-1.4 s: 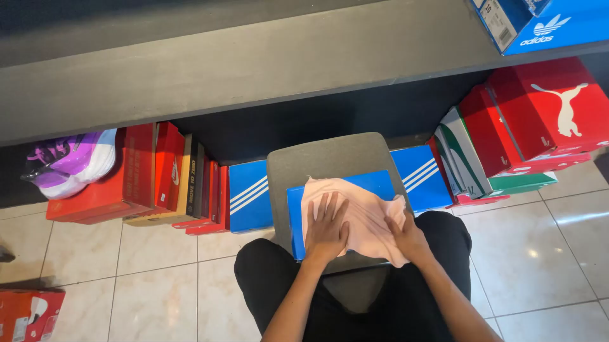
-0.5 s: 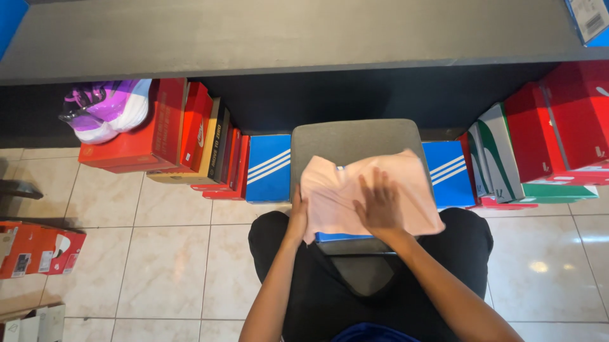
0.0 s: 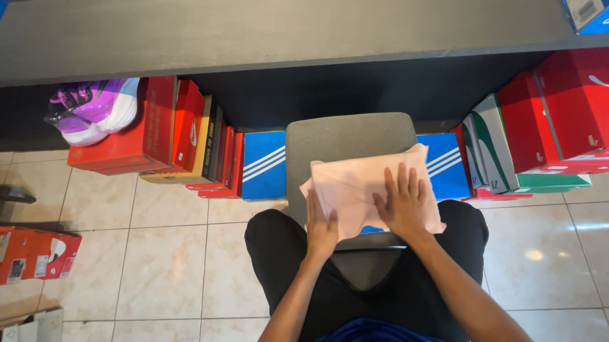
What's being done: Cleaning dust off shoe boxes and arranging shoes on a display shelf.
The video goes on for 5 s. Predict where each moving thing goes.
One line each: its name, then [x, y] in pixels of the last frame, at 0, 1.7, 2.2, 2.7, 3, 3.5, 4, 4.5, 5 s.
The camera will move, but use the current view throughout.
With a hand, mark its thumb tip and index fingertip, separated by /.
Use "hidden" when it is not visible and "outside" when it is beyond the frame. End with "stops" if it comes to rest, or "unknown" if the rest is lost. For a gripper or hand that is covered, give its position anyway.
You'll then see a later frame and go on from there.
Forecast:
pink cleaning cloth: [369, 193] [345, 195] [353, 224] [352, 200] [336, 192] [348, 193] [353, 237] [367, 219] [356, 219]
blue Adidas shoe box: [369, 198] [364, 214] [363, 205] [361, 211] [362, 217] [367, 223] [365, 211] [367, 207] [359, 205]
left hand: [336, 212]/[314, 191] [347, 242]/[333, 217] [346, 259]/[338, 225] [354, 239]/[345, 212] [352, 234]/[346, 206] [351, 232]/[346, 204] [335, 262]/[329, 236] [334, 223]/[327, 196] [337, 252]/[322, 248]
right hand: [375, 199]/[386, 169] [342, 197]/[338, 171] [349, 237]/[340, 211] [364, 166]/[371, 154] [330, 156]/[330, 153] [355, 148]/[367, 161] [360, 249]/[341, 219] [388, 201]/[412, 186] [371, 181]/[383, 172]

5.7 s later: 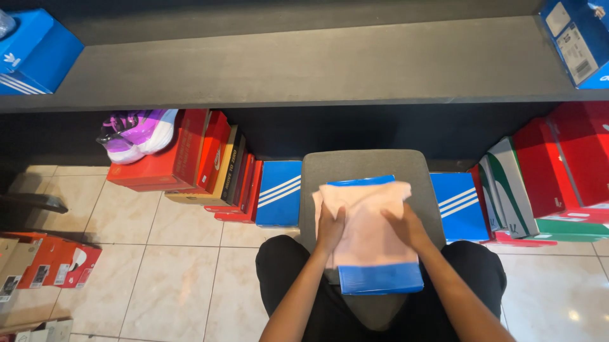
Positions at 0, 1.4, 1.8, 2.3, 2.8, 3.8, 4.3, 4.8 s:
pink cleaning cloth: [368, 223] [348, 214] [366, 261] [372, 230] [361, 239] [480, 270] [439, 332] [462, 316]
blue Adidas shoe box: [371, 237] [375, 232] [369, 226] [370, 227] [359, 232] [370, 242] [377, 228] [374, 216]
left hand: [342, 206]/[332, 194] [353, 266]/[337, 241] [350, 237]/[338, 214] [349, 188]/[339, 180] [312, 248]/[302, 253] [307, 209]/[326, 194] [309, 184]/[324, 174] [312, 184]/[323, 188]
right hand: [383, 210]/[398, 202] [340, 193]/[334, 175] [366, 266]/[362, 239] [406, 260]/[427, 238] [412, 239]/[418, 225] [566, 268]/[563, 237] [416, 319]/[408, 295] [459, 310]/[473, 303]

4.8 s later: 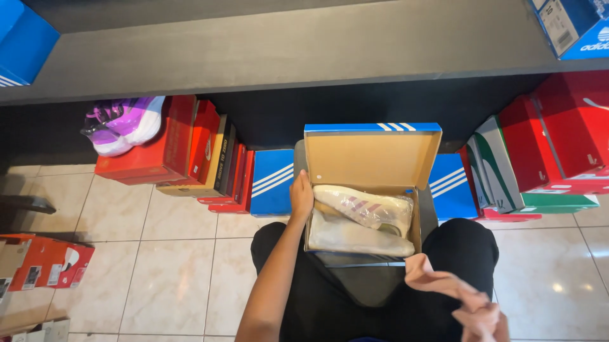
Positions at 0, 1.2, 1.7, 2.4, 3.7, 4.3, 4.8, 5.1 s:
pink cleaning cloth: [452, 290] [339, 229] [302, 271] [331, 250] [307, 206] [325, 228] [290, 199] [279, 257]
blue Adidas shoe box: [364, 199] [354, 200] [336, 216] [335, 223] [330, 230] [333, 224] [333, 227] [337, 227]
left hand: [301, 171]/[313, 175] [271, 228]/[268, 216] [261, 268]/[265, 267] [258, 278]/[262, 261] [255, 284]/[260, 264] stops
right hand: [449, 285]/[461, 277] [326, 243]/[327, 229] [303, 264]/[280, 256] [328, 252]/[315, 230] [300, 192]/[296, 187] [327, 222]/[321, 199] [280, 191]/[278, 182] [270, 258]/[261, 239]

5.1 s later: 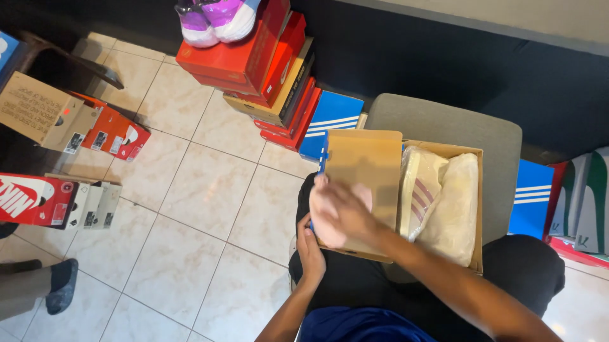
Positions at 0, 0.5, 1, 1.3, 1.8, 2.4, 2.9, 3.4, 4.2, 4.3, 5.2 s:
pink cleaning cloth: [331, 211] [327, 181] [376, 151] [367, 245] [349, 168] [381, 192] [363, 235] [329, 229] [368, 146] [373, 147] [331, 237]
right hand: [322, 209]/[318, 188] [330, 194]/[318, 172] [384, 168]/[379, 152] [377, 255]/[357, 248] [349, 171]/[351, 156] [392, 194]/[380, 188] [381, 254]/[381, 239] [325, 238]/[317, 228] [367, 149]/[363, 135] [379, 146]/[373, 136] [337, 230]/[323, 226]

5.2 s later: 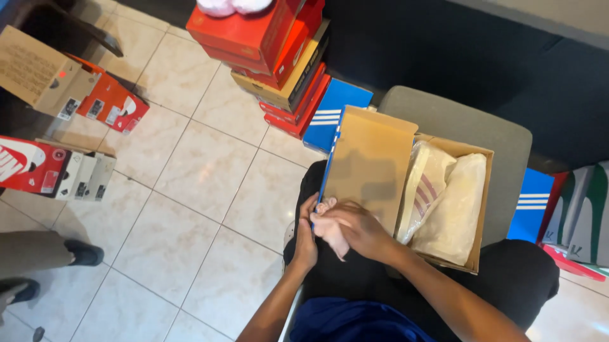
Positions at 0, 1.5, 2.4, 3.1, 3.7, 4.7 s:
pink cleaning cloth: [329, 229] [450, 248] [488, 211] [506, 217] stops
blue Adidas shoe box: [404, 190] [485, 185] [468, 191] [440, 190] [445, 191] [509, 165]
cream sneaker with mauve stripes: [424, 190] hidden hidden [417, 190] [415, 194] outside
left hand: [299, 217]/[315, 195] [432, 257]/[440, 251] [439, 259]/[462, 245] [366, 251]/[350, 230] [381, 251]/[368, 223] [368, 198]/[400, 197]
right hand: [337, 222]/[323, 217] [444, 268]/[467, 249] [498, 229]/[497, 214] [386, 221]/[416, 188] [401, 212]/[423, 197] outside

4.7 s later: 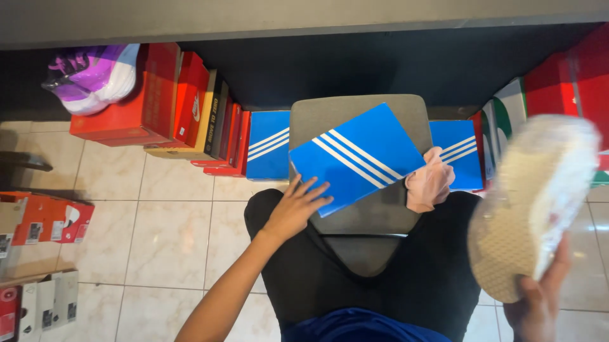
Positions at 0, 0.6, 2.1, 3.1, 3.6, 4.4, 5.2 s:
pink cleaning cloth: [429, 181] [429, 181] [408, 217] [449, 143] [360, 243] [364, 260] hidden
blue Adidas shoe box: [357, 160] [324, 192] [324, 192] [324, 192] [324, 192] [343, 177] [365, 192]
cream sneaker with mauve stripes: [533, 209] [355, 205] [374, 207] [383, 190] [358, 156] [347, 163] [347, 163]
left hand: [308, 212]/[334, 200] [332, 231]/[333, 206] [372, 219]/[356, 178] [368, 218]/[349, 170] [354, 180]/[341, 134] [317, 197]/[293, 178] unknown
right hand: [526, 282]/[558, 228] [393, 265]/[394, 211] [396, 235]/[397, 209] [412, 196]/[409, 187] [379, 252]/[383, 264] [395, 139]/[395, 130] [422, 175]/[430, 161]

